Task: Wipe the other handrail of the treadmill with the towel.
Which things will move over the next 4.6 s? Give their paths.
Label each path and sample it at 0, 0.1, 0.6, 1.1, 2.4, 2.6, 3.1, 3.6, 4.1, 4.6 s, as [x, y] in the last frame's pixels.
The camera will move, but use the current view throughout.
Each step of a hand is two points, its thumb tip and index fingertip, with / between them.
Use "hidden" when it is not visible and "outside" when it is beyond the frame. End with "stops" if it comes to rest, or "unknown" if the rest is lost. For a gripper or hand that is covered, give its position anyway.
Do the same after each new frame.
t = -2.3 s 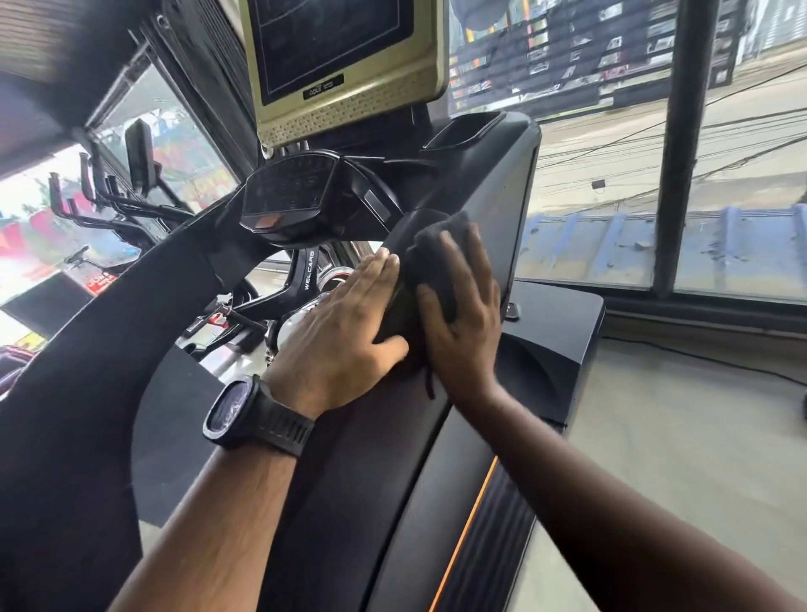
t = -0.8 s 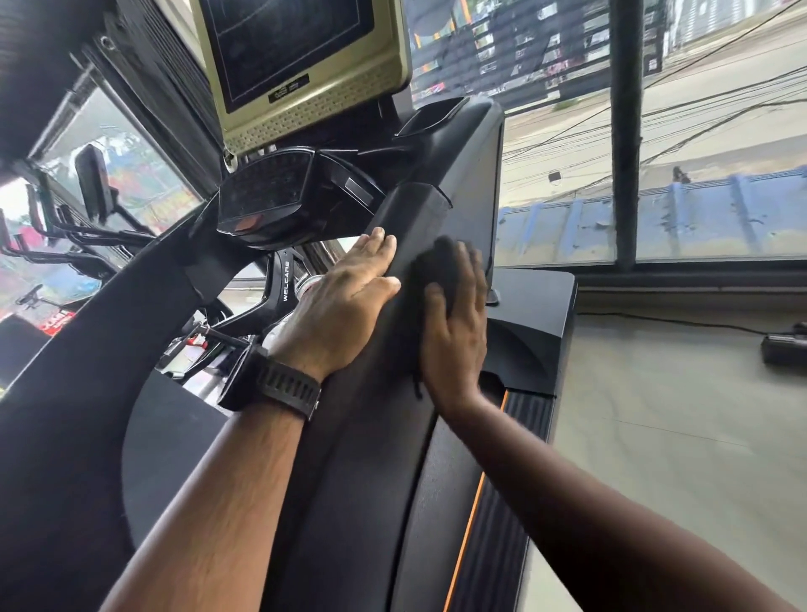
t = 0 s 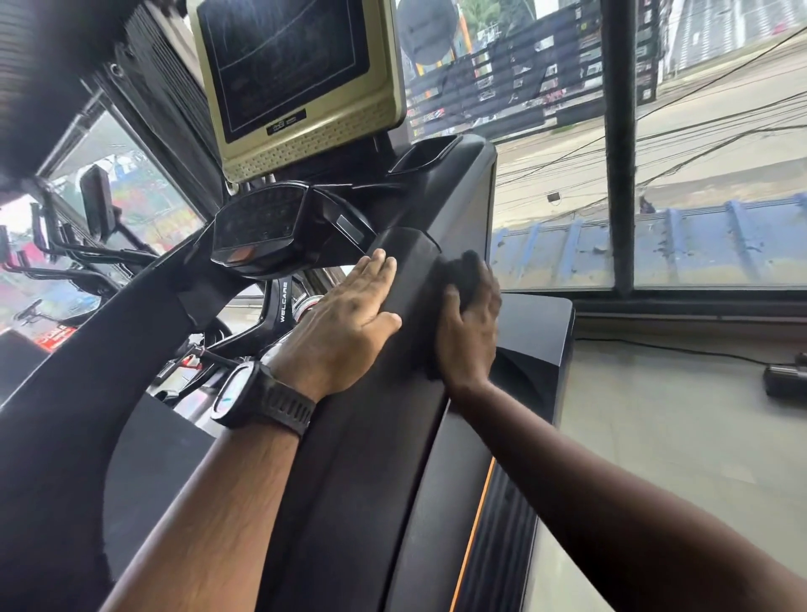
dark gray towel: [460, 280] [450, 282] [440, 249] [479, 220] [493, 167] [483, 166] [492, 204] [482, 278] [459, 271] [449, 238]
left hand: [395, 314]/[393, 253] [398, 306]/[395, 246] [416, 282]/[408, 224] [426, 262]/[421, 205] [449, 236]/[444, 183] [449, 233]/[443, 179] [451, 237]/[441, 182] [451, 244]/[438, 191] [434, 264]/[424, 206] [433, 270]/[415, 208]
right hand: [454, 286]/[475, 250] [440, 289]/[467, 249] [428, 271]/[442, 224] [472, 222]/[494, 191] [493, 173]/[510, 148] [475, 172]/[484, 137] [486, 214]/[499, 181] [468, 288]/[487, 252] [453, 290]/[468, 248] [437, 257]/[450, 210]

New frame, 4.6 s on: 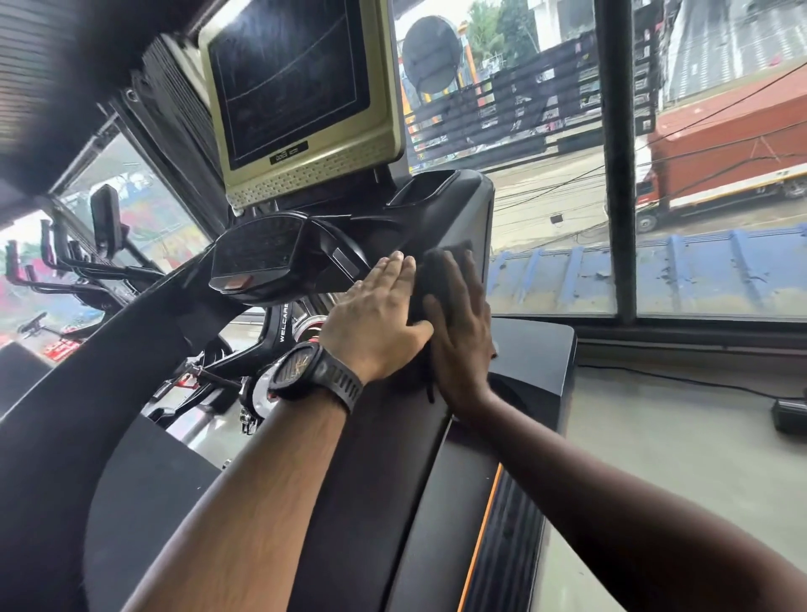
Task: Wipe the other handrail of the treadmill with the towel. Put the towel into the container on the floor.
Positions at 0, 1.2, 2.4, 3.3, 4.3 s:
dark gray towel: [443, 280] [480, 257] outside hidden hidden
left hand: [425, 313]/[408, 249] [427, 287]/[418, 233] outside unknown
right hand: [430, 299]/[443, 252] [473, 264]/[490, 232] outside unknown

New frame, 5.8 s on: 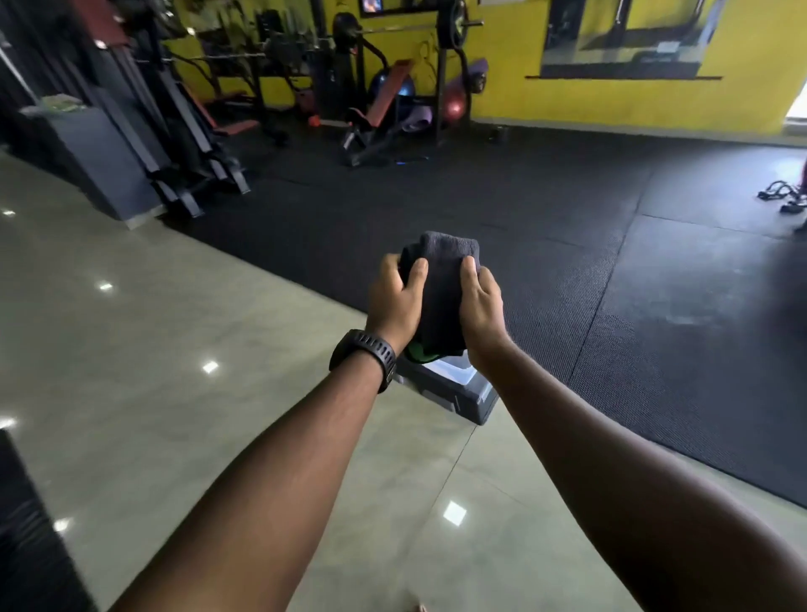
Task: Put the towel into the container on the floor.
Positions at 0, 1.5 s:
dark gray towel: [441, 293] [445, 324]
left hand: [420, 259]/[411, 267] [442, 313]/[438, 317]
right hand: [466, 260]/[455, 285] [455, 312]/[455, 325]

